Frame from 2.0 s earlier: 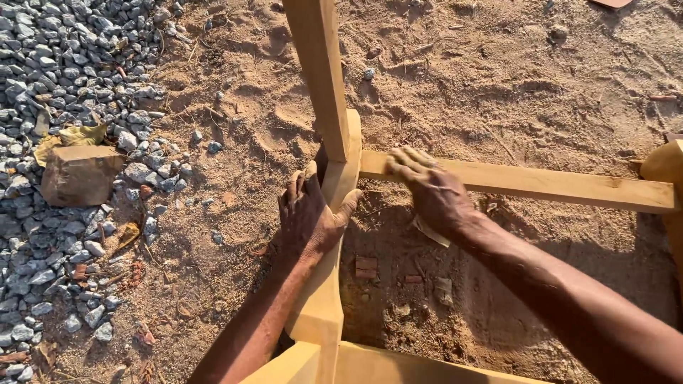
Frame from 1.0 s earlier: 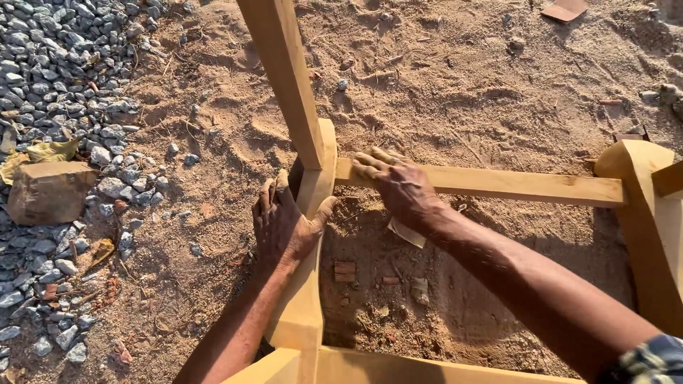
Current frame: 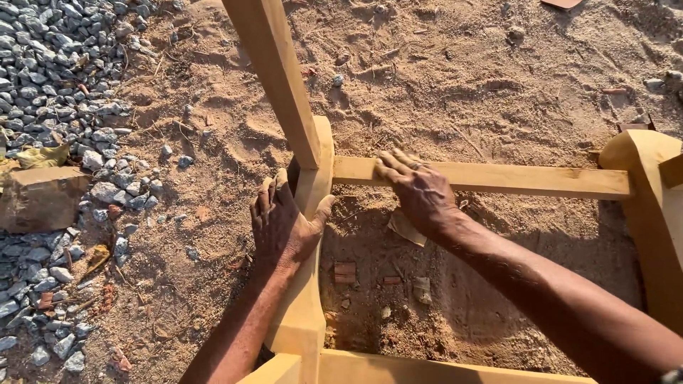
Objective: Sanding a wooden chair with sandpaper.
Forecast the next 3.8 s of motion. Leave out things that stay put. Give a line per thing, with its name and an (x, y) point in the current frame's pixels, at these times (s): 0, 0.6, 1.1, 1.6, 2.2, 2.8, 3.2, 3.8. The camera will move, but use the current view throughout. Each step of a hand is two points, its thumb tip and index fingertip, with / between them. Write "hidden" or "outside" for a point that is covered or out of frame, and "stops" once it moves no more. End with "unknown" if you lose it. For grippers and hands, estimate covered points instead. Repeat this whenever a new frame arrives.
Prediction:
small folded brown sandpaper piece: (380, 171) (353, 164) (355, 169) (369, 175) (355, 176) (380, 178) (378, 173) (344, 158)
right hand: (405, 181)/(376, 161) (363, 194)/(347, 174) (359, 207)/(340, 177) (382, 202)/(358, 172) (374, 195)/(350, 176) (386, 211)/(365, 179) (400, 189)/(372, 169) (367, 171)/(342, 158)

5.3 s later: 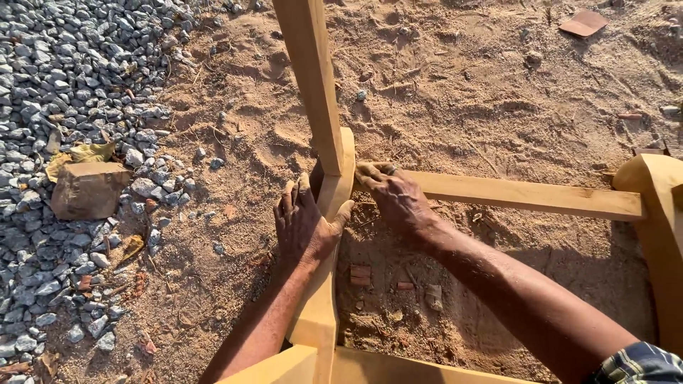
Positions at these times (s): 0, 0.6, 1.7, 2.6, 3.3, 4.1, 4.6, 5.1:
small folded brown sandpaper piece: (365, 170) (376, 195) (465, 223) (457, 216) (582, 194) (542, 200) (612, 193) (620, 195)
left hand: (352, 206)/(303, 176) (348, 207)/(302, 177) (350, 207)/(306, 178) (348, 208)/(303, 180) (353, 209)/(314, 186) (348, 209)/(309, 182) stops
right hand: (380, 184)/(360, 170) (388, 191)/(383, 183) (502, 203)/(461, 185) (452, 212)/(463, 195) (586, 202)/(582, 206) (583, 216)/(586, 218) (636, 206)/(632, 188) (643, 204)/(645, 196)

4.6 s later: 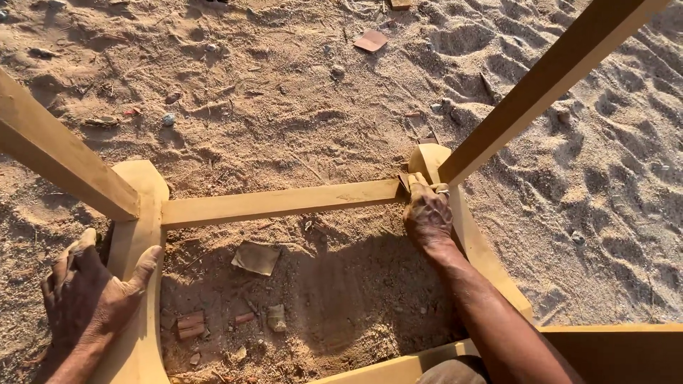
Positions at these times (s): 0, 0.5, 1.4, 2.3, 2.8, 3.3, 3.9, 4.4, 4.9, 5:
left hand: (156, 255)/(91, 234) (156, 254)/(95, 237) (153, 260)/(92, 244) (151, 252)/(86, 241) (148, 260)/(84, 250) (155, 258)/(93, 251) (154, 254)/(85, 241) (156, 261)/(92, 252) (157, 259)/(91, 241) (159, 261)/(95, 244)
right hand: (422, 192)/(418, 177) (425, 190)/(426, 183) (422, 189)/(418, 177) (412, 187)/(413, 184) (418, 181)/(416, 171) (410, 184)/(414, 193) (416, 184)/(417, 181) (415, 184)/(419, 178) (409, 186)/(412, 191) (408, 180)/(410, 188)

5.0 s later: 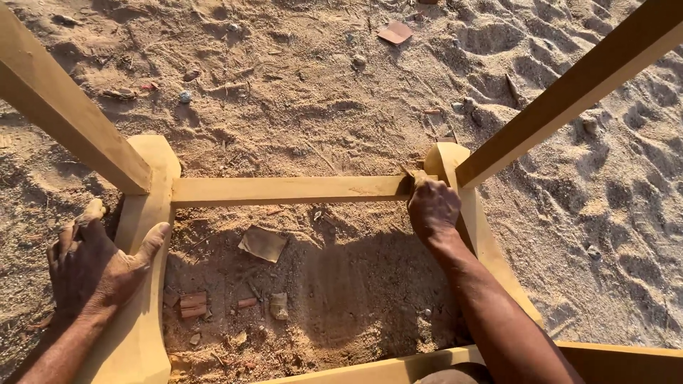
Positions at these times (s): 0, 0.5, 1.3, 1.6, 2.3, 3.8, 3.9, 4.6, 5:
small folded brown sandpaper piece: (410, 177) (447, 177) (447, 174) (457, 166) (395, 189) (371, 184) (401, 182) (406, 182) (398, 177)
left hand: (159, 238)/(95, 215) (160, 238)/(92, 218) (161, 238)/(94, 224) (162, 238)/(92, 215) (160, 238)/(95, 215) (155, 238)/(90, 212) (155, 240)/(90, 213) (151, 239)/(81, 208) (156, 238)/(95, 219)
right hand: (417, 179)/(418, 187) (447, 182)/(447, 176) (449, 177)/(452, 178) (452, 174)/(453, 172) (400, 187)/(398, 195) (388, 194)/(381, 177) (403, 188)/(396, 164) (409, 193)/(411, 183) (396, 187)/(393, 179)

